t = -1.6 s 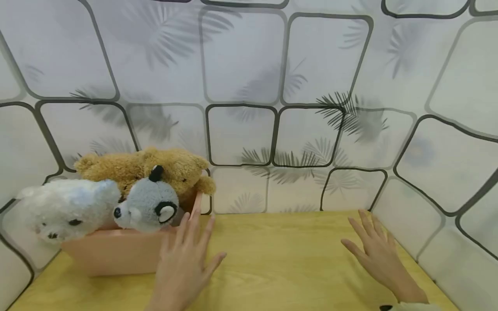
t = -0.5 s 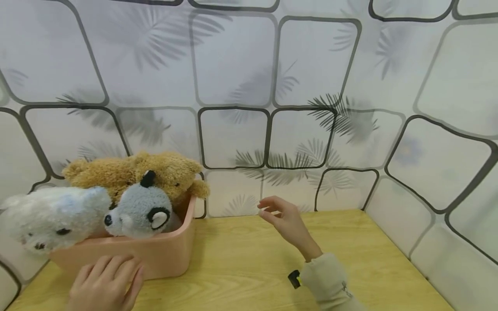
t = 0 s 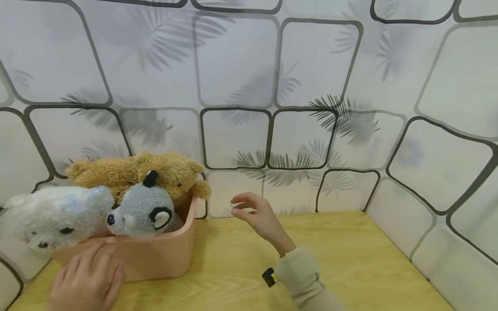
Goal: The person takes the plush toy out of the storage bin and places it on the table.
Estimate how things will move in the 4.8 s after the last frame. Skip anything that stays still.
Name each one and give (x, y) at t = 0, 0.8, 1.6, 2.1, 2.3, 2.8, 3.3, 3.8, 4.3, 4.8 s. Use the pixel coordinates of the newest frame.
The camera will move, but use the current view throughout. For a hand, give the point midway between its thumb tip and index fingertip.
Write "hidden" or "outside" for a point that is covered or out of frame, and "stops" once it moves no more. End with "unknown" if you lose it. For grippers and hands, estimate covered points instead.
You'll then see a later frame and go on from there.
grey and white husky plush: (143, 213) (143, 213) (142, 213) (140, 212) (139, 212) (137, 213) (141, 213) (149, 210) (154, 211) (161, 210)
right hand: (232, 205) (187, 200) (156, 208) (148, 204) (144, 204) (143, 208) (150, 210) (158, 204) (166, 203) (181, 197)

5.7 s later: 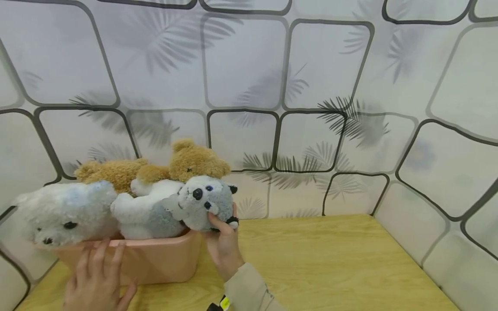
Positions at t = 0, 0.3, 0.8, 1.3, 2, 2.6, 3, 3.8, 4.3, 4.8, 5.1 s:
grey and white husky plush: (175, 209) (178, 209) (178, 206) (181, 202) (181, 199) (207, 194) (223, 195) (232, 194) (252, 186) (261, 186) (265, 186)
right hand: (213, 202) (217, 203) (216, 198) (221, 193) (222, 191) (248, 191) (261, 194) (271, 197) (287, 195) (295, 184) (298, 178)

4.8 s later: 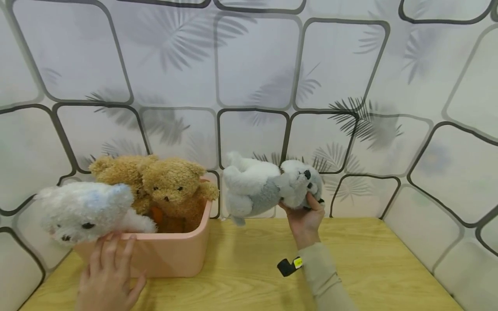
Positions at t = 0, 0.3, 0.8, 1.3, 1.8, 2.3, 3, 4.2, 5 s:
grey and white husky plush: (270, 186) (274, 186) (271, 188) (265, 192) (256, 202) (247, 206) (237, 212) (237, 209) (236, 206)
right hand: (304, 185) (308, 179) (303, 176) (290, 176) (270, 179) (258, 182) (239, 190) (243, 183) (243, 170)

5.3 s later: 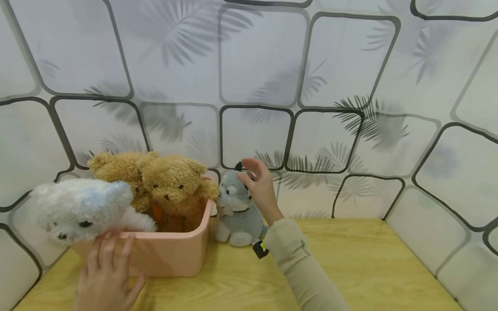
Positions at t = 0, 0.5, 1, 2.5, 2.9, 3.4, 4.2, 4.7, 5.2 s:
brown teddy bear: (176, 193) (176, 193) (176, 193) (173, 193) (174, 194) (168, 196) (169, 194) (182, 185) (190, 186)
right hand: (240, 166) (229, 165) (210, 175) (191, 188) (193, 191) (193, 193) (193, 187) (201, 183) (210, 186)

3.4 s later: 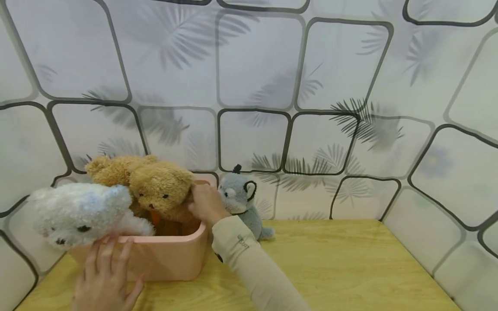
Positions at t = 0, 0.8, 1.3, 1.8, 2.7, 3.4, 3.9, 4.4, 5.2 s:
brown teddy bear: (167, 200) (168, 197) (180, 188) (189, 189) (204, 188) (217, 191) (231, 193) (247, 196) (268, 201)
right hand: (192, 196) (192, 190) (200, 186) (208, 189) (226, 196) (238, 203) (251, 206) (260, 208) (283, 213)

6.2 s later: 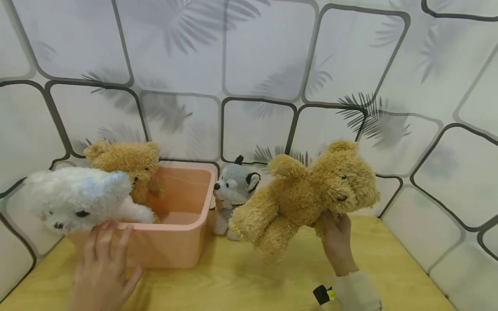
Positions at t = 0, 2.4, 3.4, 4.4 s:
right hand: (325, 200) (317, 188) (319, 186) (339, 182)

